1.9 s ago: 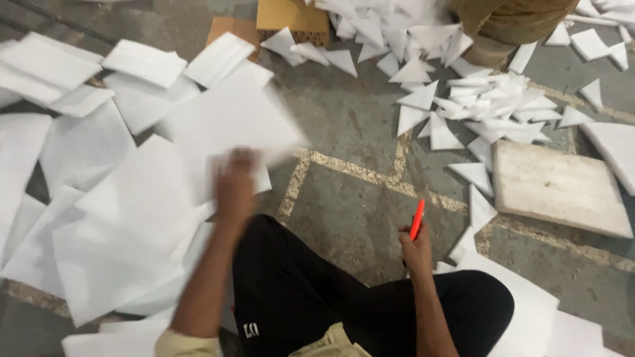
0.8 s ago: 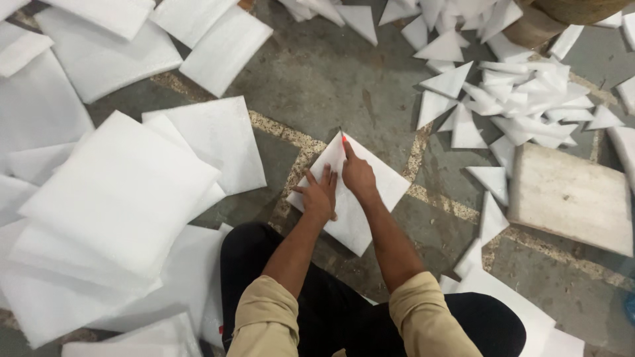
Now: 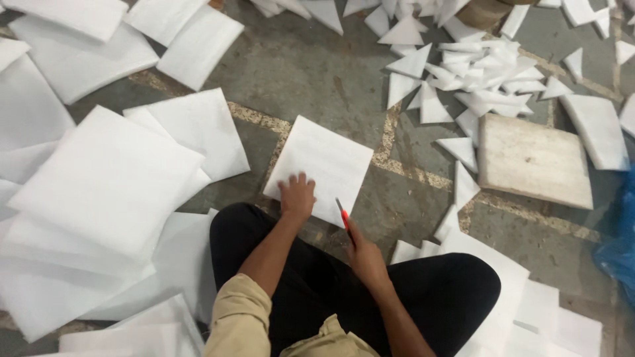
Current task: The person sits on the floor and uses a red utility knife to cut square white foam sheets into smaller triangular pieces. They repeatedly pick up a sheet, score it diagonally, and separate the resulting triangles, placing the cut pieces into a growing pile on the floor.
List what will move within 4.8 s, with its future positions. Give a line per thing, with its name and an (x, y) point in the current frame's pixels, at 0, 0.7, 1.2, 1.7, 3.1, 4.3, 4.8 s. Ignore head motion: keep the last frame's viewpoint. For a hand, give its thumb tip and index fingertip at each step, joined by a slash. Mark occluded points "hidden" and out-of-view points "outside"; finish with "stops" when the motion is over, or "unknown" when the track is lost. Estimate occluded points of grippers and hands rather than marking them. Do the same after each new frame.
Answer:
red utility knife: (345, 219) (316, 129) (342, 252) (324, 145) (317, 141) hidden (371, 166)
square white foam sheet: (319, 171) (321, 172) (323, 173) (325, 172) (319, 169) (342, 172) (347, 157)
left hand: (317, 212)/(307, 169) (310, 197)/(303, 150) (314, 198)/(303, 158) (318, 198)/(305, 156) (312, 199)/(307, 158) (328, 168)/(306, 155) (344, 163)/(333, 152)
right hand: (352, 245)/(351, 216) (322, 152)/(319, 127) (352, 278)/(346, 249) (329, 172)/(328, 146) (322, 167)/(321, 140) (348, 163)/(353, 158) (342, 176)/(351, 165)

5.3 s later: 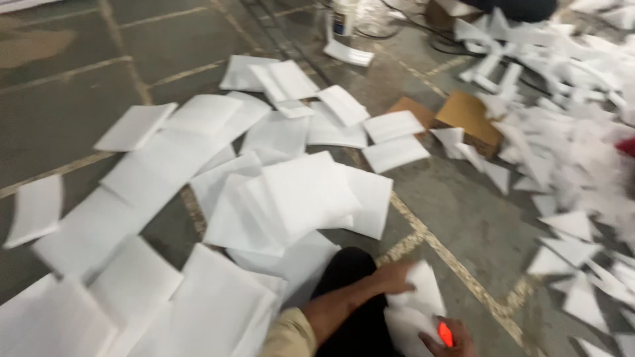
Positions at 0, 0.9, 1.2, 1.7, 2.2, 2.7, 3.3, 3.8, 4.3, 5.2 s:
red utility knife: (446, 334) (437, 339) outside outside (485, 354) (432, 276) (435, 241) (417, 351) (440, 260) (413, 355)
square white foam sheet: (417, 309) outside (466, 261) hidden hidden hidden hidden hidden hidden hidden
square white foam sheet: (310, 193) (310, 193) (310, 193) (312, 196) (422, 234) (422, 273) (425, 262) (428, 265) stops
left hand: (420, 288)/(417, 265) (417, 353)/(432, 313) (502, 281)/(513, 244) (339, 228)/(334, 192) (404, 271)/(419, 261) (393, 292)/(412, 258) (397, 288)/(417, 252) (405, 295)/(416, 257) (407, 288)/(422, 251) (410, 286)/(420, 251)
right hand: (420, 328)/(438, 311) (436, 349)/(451, 333) outside outside/(493, 354) outside (424, 298)/(437, 279) (430, 260)/(437, 243) outside/(422, 352) (435, 284)/(444, 260) outside/(419, 351)

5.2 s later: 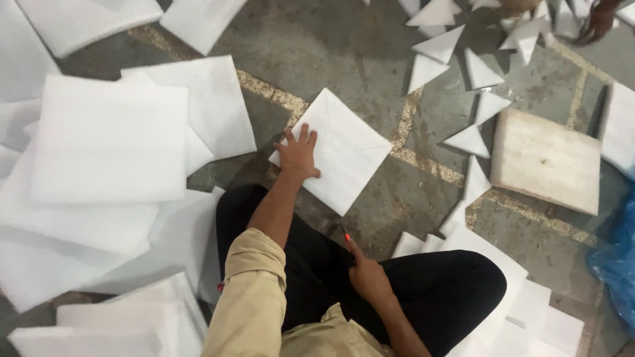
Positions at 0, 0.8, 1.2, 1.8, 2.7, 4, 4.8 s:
red utility knife: (348, 241) (335, 124) (346, 232) (343, 132) (368, 195) (364, 227) (441, 212)
square white foam sheet: (331, 152) (336, 153) (336, 152) (338, 152) (345, 163) (350, 230) (390, 245)
left hand: (319, 177)/(313, 131) (328, 184)/(317, 137) (329, 182)/(317, 139) (323, 181)/(323, 136) (321, 184)/(326, 151) (327, 174)/(306, 151) (343, 225)/(322, 177)
right hand: (355, 264)/(351, 234) (337, 150)/(338, 123) (353, 257)/(349, 228) (345, 162)/(347, 133) (371, 211)/(374, 199) (352, 240)/(356, 216) (411, 226)/(427, 207)

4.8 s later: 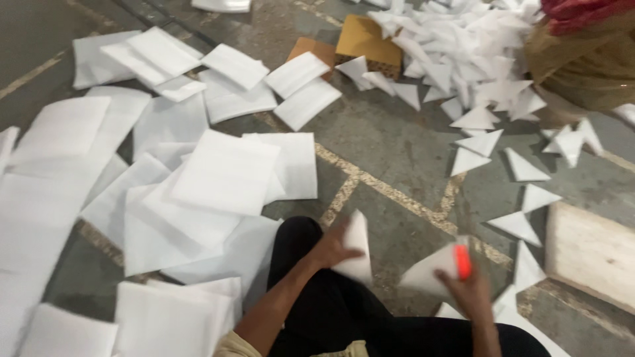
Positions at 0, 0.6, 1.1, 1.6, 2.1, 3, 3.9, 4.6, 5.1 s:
red utility knife: (462, 261) (458, 256) (422, 258) (404, 245) (367, 168) (379, 249) (377, 188) (376, 192) (375, 197)
square white foam sheet: (224, 173) (224, 173) (222, 181) (363, 209) (362, 197) (363, 185) (370, 183) (369, 192) (368, 192)
left hand: (364, 256)/(351, 217) (435, 109)/(419, 57) (252, 191)/(243, 176) (340, 234)/(349, 214) (346, 227)/(351, 186) (357, 234)/(357, 194) (357, 215)/(359, 177) (363, 224)/(357, 186) (363, 223)/(357, 187)
right hand: (431, 271)/(450, 259) (448, 258)/(453, 247) (413, 276)/(420, 262) (400, 264)/(411, 243) (365, 188)/(369, 169) (379, 272)/(384, 249) (377, 207)/(379, 191) (377, 213)/(381, 192) (377, 218)/(379, 200)

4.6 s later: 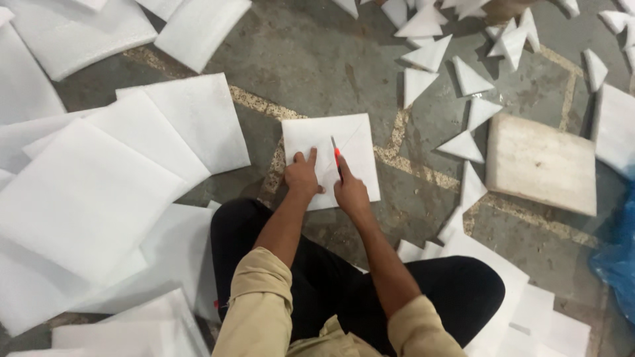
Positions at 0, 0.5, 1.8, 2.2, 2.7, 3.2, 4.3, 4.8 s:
red utility knife: (337, 157) (335, 159) (332, 163) (366, 210) (410, 187) (378, 181) (427, 223) (416, 215)
square white foam sheet: (330, 162) (328, 161) (327, 158) (341, 182) (374, 215) (361, 221) (376, 272) (372, 308)
left hand: (325, 193)/(311, 147) (324, 193)/(312, 148) (318, 190)/(313, 144) (323, 199)/(322, 163) (348, 171)/(328, 158) (344, 186)/(336, 171) (328, 231)/(296, 198) (383, 229)/(396, 194)
right hand: (341, 183)/(343, 156) (339, 184)/(339, 161) (333, 190)/(335, 165) (371, 226)/(374, 216) (388, 185)/(385, 175) (361, 192)/(354, 187) (388, 238)/(408, 228) (413, 217)/(410, 202)

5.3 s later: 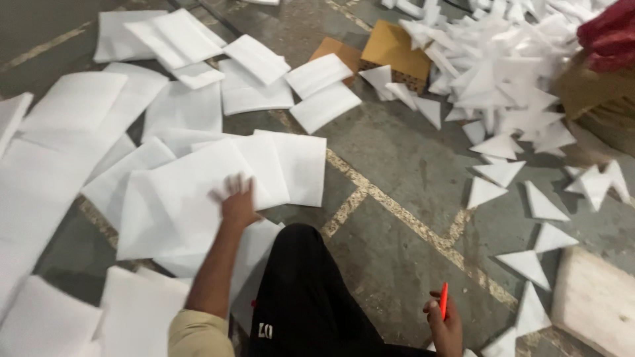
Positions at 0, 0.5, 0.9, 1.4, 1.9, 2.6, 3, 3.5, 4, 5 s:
red utility knife: (443, 300) (434, 294) (405, 272) (385, 187) (384, 250) (388, 218) (389, 185) (383, 309) (389, 215) (393, 252)
square white foam sheet: (203, 188) (319, 168) (377, 234) (379, 222) (379, 219) (381, 220) (384, 219) (382, 221) (383, 228) (388, 221)
left hand: (267, 215)/(255, 176) (313, 208)/(328, 190) (357, 252)/(367, 219) (359, 246)/(370, 204) (360, 248)/(370, 205) (362, 249)/(370, 207) (365, 249)/(372, 206) (366, 249)/(372, 209) (371, 257)/(371, 214) (373, 249)/(375, 213)
right hand: (434, 301)/(432, 291) (423, 311)/(433, 291) (398, 291)/(413, 269) (381, 206)/(388, 188) (385, 271)/(385, 248) (385, 238)/(394, 217) (388, 201)/(392, 184) (384, 330)/(387, 302) (388, 237)/(394, 217) (389, 273)/(399, 250)

